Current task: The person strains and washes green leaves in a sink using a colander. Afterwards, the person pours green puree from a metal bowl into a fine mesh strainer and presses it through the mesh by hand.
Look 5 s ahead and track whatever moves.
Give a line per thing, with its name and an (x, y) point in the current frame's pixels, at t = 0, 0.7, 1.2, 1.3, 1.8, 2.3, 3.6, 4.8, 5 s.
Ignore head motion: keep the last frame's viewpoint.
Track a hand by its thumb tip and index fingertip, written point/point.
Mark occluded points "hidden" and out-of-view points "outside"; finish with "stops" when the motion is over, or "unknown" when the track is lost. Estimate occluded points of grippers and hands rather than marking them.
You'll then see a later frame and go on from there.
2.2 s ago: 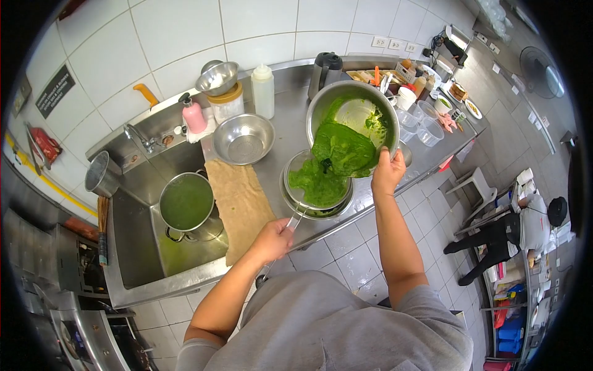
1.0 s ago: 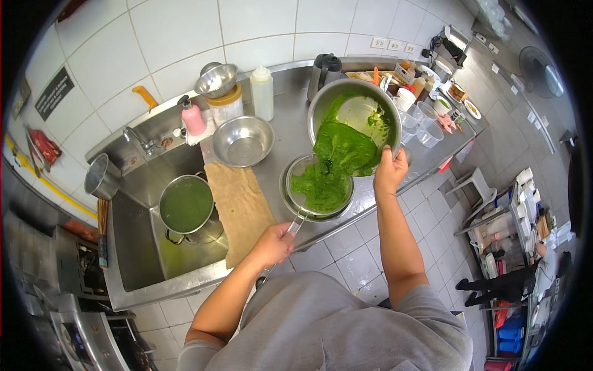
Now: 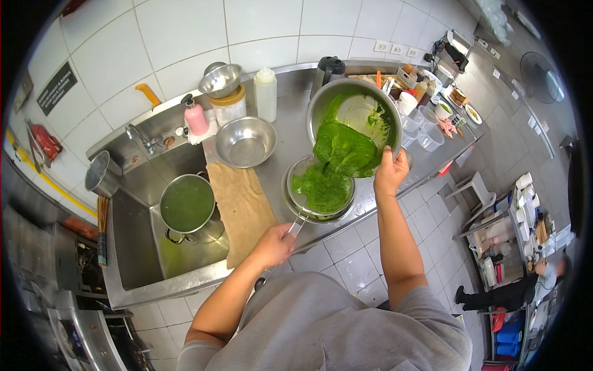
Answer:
large steel bowl of green puree: (354, 124) (355, 127) (356, 132) (357, 132) (355, 138) stops
right hand: (387, 144)/(386, 150) (386, 145)/(384, 146) (378, 147)/(381, 145) (377, 149)/(381, 147) (373, 151)/(374, 152) (321, 148)/(332, 129) (307, 198)/(316, 178) (305, 197)/(318, 185) (306, 188)/(322, 177)

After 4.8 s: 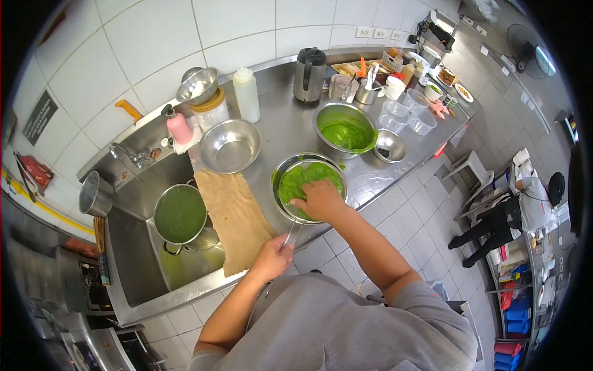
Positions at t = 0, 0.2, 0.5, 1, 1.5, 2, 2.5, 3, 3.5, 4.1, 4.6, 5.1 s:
left hand: (292, 244)/(298, 242) (294, 243)/(299, 242) (291, 243)/(293, 246) (292, 243)/(294, 243) (292, 244)/(297, 243) (291, 244)/(298, 239) (291, 246)/(296, 243) (293, 244)/(299, 238) (292, 244)/(299, 238) (296, 245)/(296, 231) stops
right hand: (293, 199)/(307, 184) (294, 190)/(309, 175) (294, 201)/(314, 175) (289, 201)/(311, 175) (310, 197)/(307, 193) (304, 188)/(314, 175) (301, 187)/(312, 177) (299, 186)/(311, 168) (301, 187)/(310, 171) (302, 182)/(310, 163) (302, 182)/(312, 164) (301, 179)/(305, 164)

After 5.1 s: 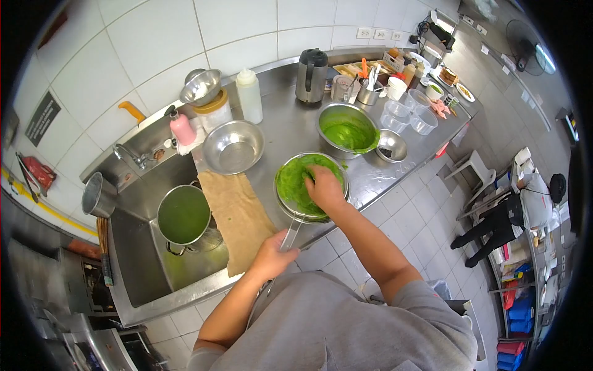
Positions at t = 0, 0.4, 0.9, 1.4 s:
right hand: (305, 179)/(308, 164) (302, 185)/(302, 168) (302, 197)/(298, 189) (307, 193)/(304, 184)

